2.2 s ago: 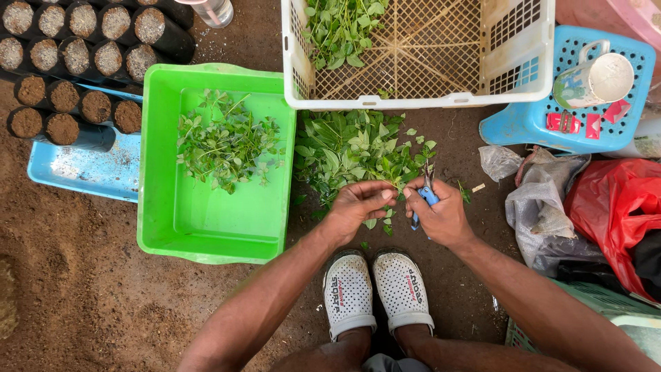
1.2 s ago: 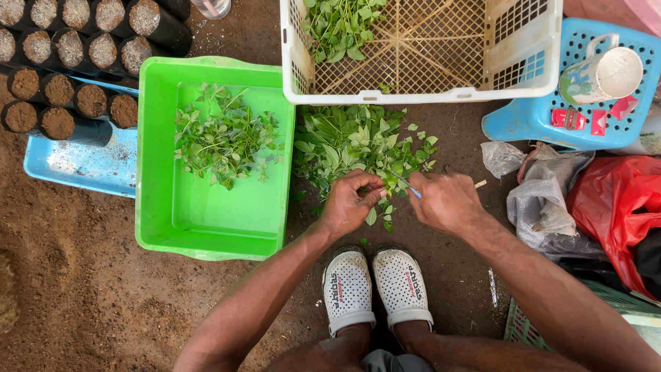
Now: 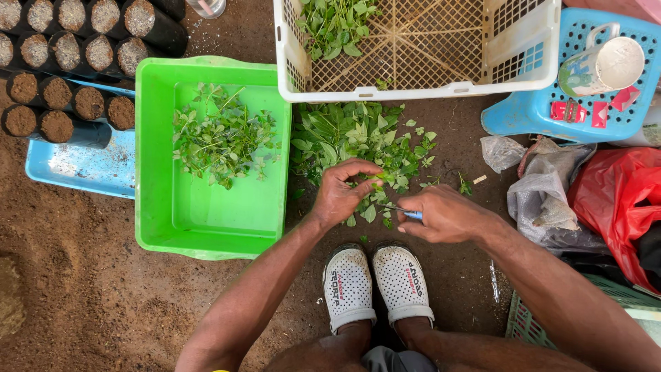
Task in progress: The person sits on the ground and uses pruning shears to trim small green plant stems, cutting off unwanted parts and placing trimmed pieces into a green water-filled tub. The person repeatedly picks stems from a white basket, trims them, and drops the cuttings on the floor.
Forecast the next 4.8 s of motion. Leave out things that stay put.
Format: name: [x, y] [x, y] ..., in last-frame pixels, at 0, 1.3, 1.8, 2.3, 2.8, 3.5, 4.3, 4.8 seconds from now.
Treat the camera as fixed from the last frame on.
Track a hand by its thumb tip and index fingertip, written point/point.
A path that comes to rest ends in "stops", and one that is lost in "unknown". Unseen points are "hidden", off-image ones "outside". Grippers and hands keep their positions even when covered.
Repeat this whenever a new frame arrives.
blue-handled pruning shears: [411, 214] [453, 172] [441, 174] [422, 198] [420, 198] [424, 186] [419, 189] [479, 188]
small leafy green sprig: [431, 183] [429, 189] [413, 184] [393, 179] [391, 180] [382, 180] [344, 170] hidden
left hand: [378, 183]/[380, 171] [381, 192]/[380, 179] [407, 195]/[409, 173] [392, 183]/[392, 165] [393, 185]/[393, 167] [374, 166]/[376, 158] [335, 159]/[334, 157] [222, 155]/[233, 152]
right hand: [405, 231]/[409, 220] [433, 174]/[437, 172] [418, 182]/[419, 180] [411, 198]/[410, 210] [406, 196]/[409, 213] [403, 196]/[408, 184] [408, 196]/[411, 189] [456, 193]/[470, 191]

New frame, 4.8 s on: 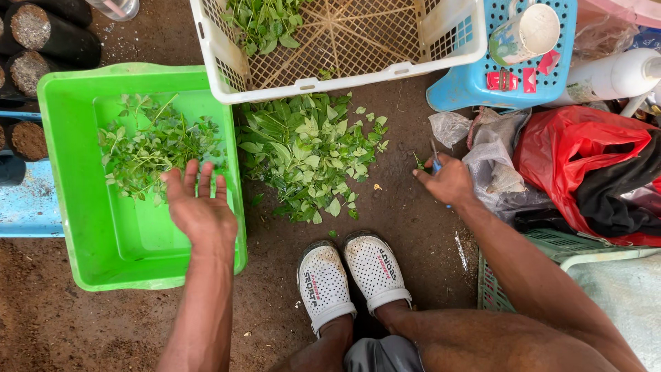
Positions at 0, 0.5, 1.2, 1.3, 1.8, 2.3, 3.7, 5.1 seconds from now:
blue-handled pruning shears: [436, 164] [424, 172] [395, 176] [394, 177] [378, 197] [376, 197] [379, 195] [406, 179]
short green stem cutting: [419, 163] [400, 167] [357, 171] [357, 171] [352, 182] [350, 184] [344, 190] hidden
left hand: [163, 173]/[178, 166] [354, 183]/[351, 168] [348, 171]/[352, 162] [347, 170]/[351, 161] [353, 179]/[352, 172] [352, 182]/[351, 174] [340, 175]/[353, 177] [216, 158]/[181, 128]
right hand: [415, 172]/[428, 168] [402, 172]/[406, 170] [381, 181]/[375, 174] [381, 182]/[373, 178] [363, 194]/[366, 210] [361, 194]/[367, 210] [367, 194]/[372, 207] [399, 187]/[418, 169]

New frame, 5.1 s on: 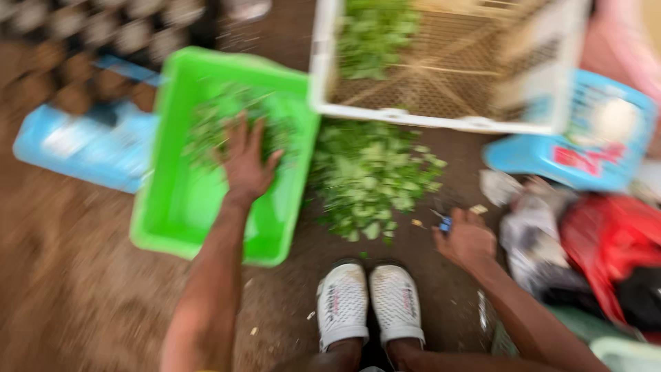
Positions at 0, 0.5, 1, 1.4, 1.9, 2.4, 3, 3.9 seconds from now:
bunch of trimmed green cuttings: [238, 129] [232, 137] [239, 134] [238, 138] [241, 140] [246, 151] [253, 142] [248, 161]
small metal razor blade: [571, 159] [571, 159] [571, 159] [571, 159] [550, 167] [531, 174] [495, 183] [400, 207]
left hand: [279, 153]/[259, 119] [263, 163]/[243, 133] [265, 186]/[254, 150] [275, 157]/[255, 127] [284, 179]/[268, 144] [247, 206]/[242, 139] [244, 156]/[239, 137] [267, 202]/[250, 161]
right hand: [435, 229]/[457, 218] [467, 224]/[473, 234] [562, 189]/[557, 192] [584, 164]/[566, 181] [591, 151]/[583, 156] [545, 176]/[540, 186] [508, 192]/[513, 199] [426, 209]/[429, 198]

